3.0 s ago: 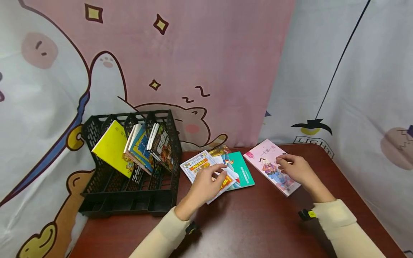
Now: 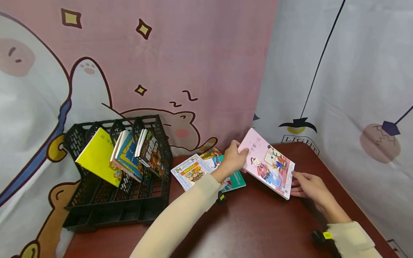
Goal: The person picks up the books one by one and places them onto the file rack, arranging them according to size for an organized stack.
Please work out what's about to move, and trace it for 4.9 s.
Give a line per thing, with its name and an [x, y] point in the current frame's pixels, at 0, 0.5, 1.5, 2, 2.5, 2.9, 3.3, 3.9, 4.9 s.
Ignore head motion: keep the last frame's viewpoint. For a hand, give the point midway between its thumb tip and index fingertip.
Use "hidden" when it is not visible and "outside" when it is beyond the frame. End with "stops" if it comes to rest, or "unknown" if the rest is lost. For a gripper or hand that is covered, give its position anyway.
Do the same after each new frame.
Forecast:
pink illustrated book: [267, 163] [245, 154] [220, 173] [224, 184] [219, 178] [213, 175] [206, 177] [187, 178] [129, 187]
left hand: [248, 149] [220, 147] [200, 157] [206, 163] [200, 153] [203, 151] [200, 154] [181, 154] [117, 165]
right hand: [297, 174] [271, 153] [246, 158] [236, 172] [235, 171] [230, 171] [224, 179] [216, 190] [185, 193]

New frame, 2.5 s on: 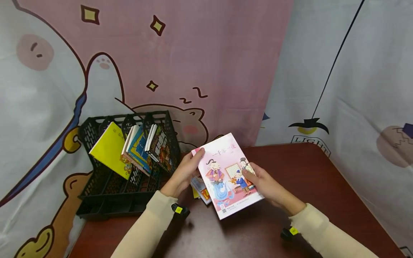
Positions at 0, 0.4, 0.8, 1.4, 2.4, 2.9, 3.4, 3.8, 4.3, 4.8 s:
pink illustrated book: [227, 175] [222, 171] [215, 174] [196, 173] [140, 179] [111, 182] [78, 179] [61, 172] [52, 172] [72, 152]
left hand: [208, 150] [212, 148] [208, 151] [190, 150] [128, 158] [95, 164] [56, 164] [45, 157] [32, 154] [61, 144]
right hand: [243, 169] [238, 169] [231, 177] [223, 188] [192, 189] [169, 183] stops

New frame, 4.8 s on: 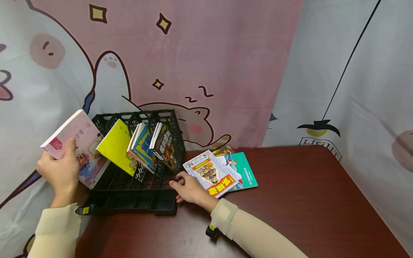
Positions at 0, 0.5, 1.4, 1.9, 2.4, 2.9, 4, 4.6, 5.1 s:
pink illustrated book: [79, 148] [98, 139] [104, 144] [99, 140] stops
white book with red and yellow title: [210, 174] [210, 174] [210, 174] [210, 174] [210, 174] [210, 174] [209, 176] [211, 171] [216, 158]
left hand: [70, 141] [95, 141] [99, 146] [101, 141] [133, 143] [195, 166] [200, 180] [201, 176] [203, 165]
right hand: [173, 182] [173, 183] [173, 183] [186, 180] [212, 168] [228, 163] [228, 173] [228, 169] [235, 160]

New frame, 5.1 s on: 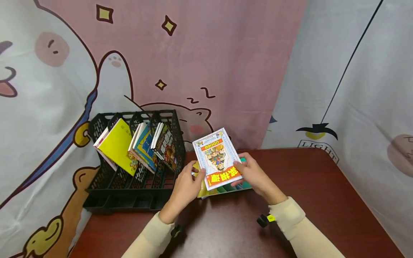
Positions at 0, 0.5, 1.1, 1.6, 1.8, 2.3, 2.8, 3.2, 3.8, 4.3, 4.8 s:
white book with red and yellow title: [217, 158] [213, 156] [212, 157] [214, 158] [213, 164] [218, 177] [216, 162] [218, 155] [226, 158] [223, 179] [223, 184]
left hand: [204, 166] [205, 153] [204, 154] [205, 155] [199, 152] [201, 163] [195, 155] [200, 155] [205, 156] [207, 166] [214, 178]
right hand: [236, 160] [231, 161] [228, 163] [230, 163] [232, 163] [234, 166] [240, 155] [241, 153] [247, 150] [240, 162] [239, 165]

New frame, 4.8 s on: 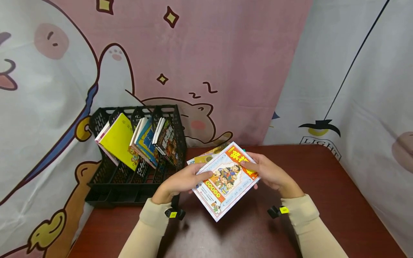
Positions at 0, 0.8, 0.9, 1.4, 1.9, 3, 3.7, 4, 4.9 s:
white book with red and yellow title: [225, 180] [221, 154] [219, 151] [223, 150] [217, 162] [199, 169] [132, 160] [117, 156] [132, 127]
left hand: [216, 175] [211, 155] [210, 155] [215, 156] [194, 144] [188, 153] [119, 149] [106, 147] [120, 124]
right hand: [241, 161] [240, 153] [235, 156] [234, 153] [230, 160] [217, 173] [184, 172] [176, 169] [175, 171]

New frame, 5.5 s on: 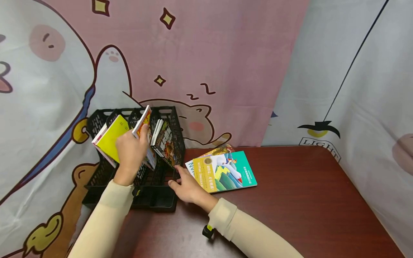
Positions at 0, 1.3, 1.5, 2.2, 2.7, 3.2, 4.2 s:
left hand: [143, 135] [162, 135] [179, 144] [205, 168] [202, 175] [199, 170] [200, 162]
right hand: [173, 173] [176, 173] [186, 172] [244, 161] [252, 164] [253, 167] [253, 156]

